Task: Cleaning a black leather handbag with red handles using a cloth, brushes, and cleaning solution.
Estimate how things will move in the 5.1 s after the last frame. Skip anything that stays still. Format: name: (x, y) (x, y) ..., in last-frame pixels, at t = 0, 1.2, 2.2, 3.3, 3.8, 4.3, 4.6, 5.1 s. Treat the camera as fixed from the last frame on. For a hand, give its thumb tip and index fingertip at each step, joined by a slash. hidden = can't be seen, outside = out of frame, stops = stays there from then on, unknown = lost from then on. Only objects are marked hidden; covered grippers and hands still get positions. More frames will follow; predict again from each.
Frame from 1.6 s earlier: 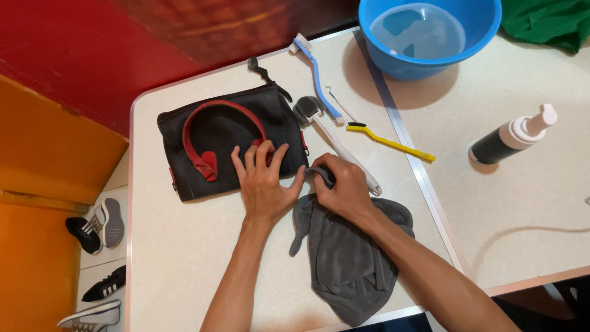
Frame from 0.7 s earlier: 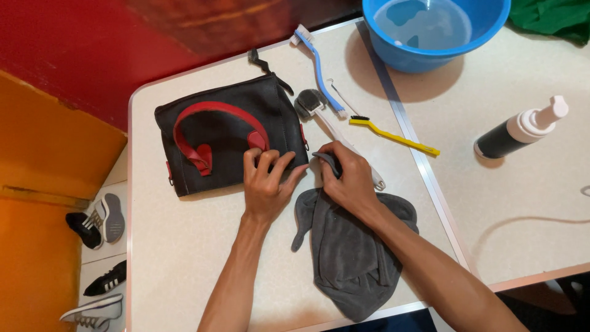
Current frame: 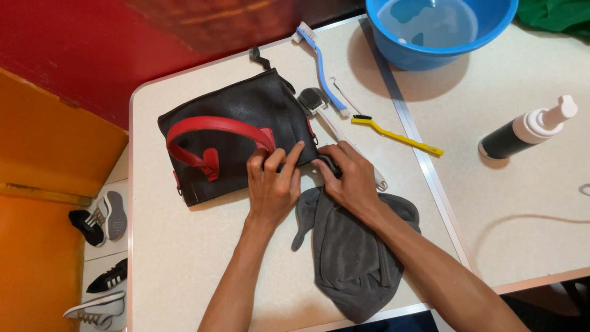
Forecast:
black leather handbag with red handles: (237, 136) (240, 140) (240, 146) stops
left hand: (294, 163)/(303, 150) (286, 171)/(297, 167) (289, 163)/(294, 145) stops
right hand: (315, 160)/(318, 153) (320, 177)/(314, 166) (320, 158)/(322, 149) (304, 178)/(302, 174) (316, 181)/(301, 172) (323, 172)/(299, 166) (327, 171)/(311, 179) (326, 177)/(315, 185)

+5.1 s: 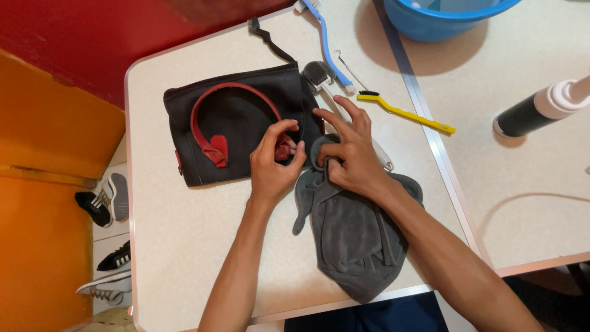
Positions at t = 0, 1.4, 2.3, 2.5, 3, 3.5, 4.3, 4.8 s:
black leather handbag with red handles: (242, 124) (246, 122) (186, 115) (200, 115) (219, 121) (220, 118) (244, 127) (247, 127)
left hand: (301, 143)/(296, 123) (186, 124)/(175, 124) (141, 151)/(120, 143) (171, 156)/(114, 155) (213, 175)/(206, 144) (204, 164)/(196, 142) (263, 161)/(243, 156) (261, 150)/(245, 150)
right hand: (332, 156)/(321, 164) (313, 149)/(319, 140) (322, 150)/(311, 147) (320, 153)/(311, 150) (317, 153)/(311, 151) (318, 153)/(312, 151) (309, 158)/(305, 158) (296, 166)/(286, 158)

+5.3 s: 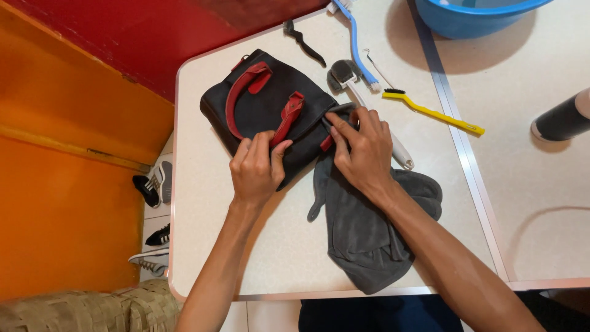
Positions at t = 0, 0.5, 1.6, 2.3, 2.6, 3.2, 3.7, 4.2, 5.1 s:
black leather handbag with red handles: (268, 116) (267, 112) (271, 104) (264, 103) (274, 92) (264, 85) (270, 80) (268, 84) (278, 84)
left hand: (291, 142)/(277, 141) (276, 124)/(260, 125) (234, 148)/(245, 141) (280, 174)/(257, 176) (288, 158)/(285, 161) (254, 155)/(262, 154) (309, 142)/(290, 155) (297, 142)/(262, 134) (294, 147)/(251, 138)
right hand: (334, 129)/(328, 118) (338, 140)/(332, 142) (322, 156)/(313, 130) (338, 136)/(333, 126) (345, 137)/(335, 130) (361, 125)/(357, 142) (320, 124)/(315, 92) (294, 112)/(286, 88) (290, 107)/(278, 95)

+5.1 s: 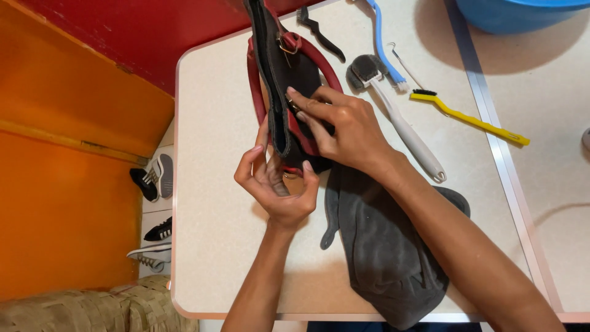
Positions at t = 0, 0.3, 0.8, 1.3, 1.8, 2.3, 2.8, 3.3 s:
left hand: (307, 160)/(259, 152) (305, 161)/(255, 150) (306, 164)/(257, 151) (303, 154)/(257, 133) (300, 150)/(291, 143) (300, 150)/(293, 148) (300, 151)/(291, 148) (297, 147)/(282, 142)

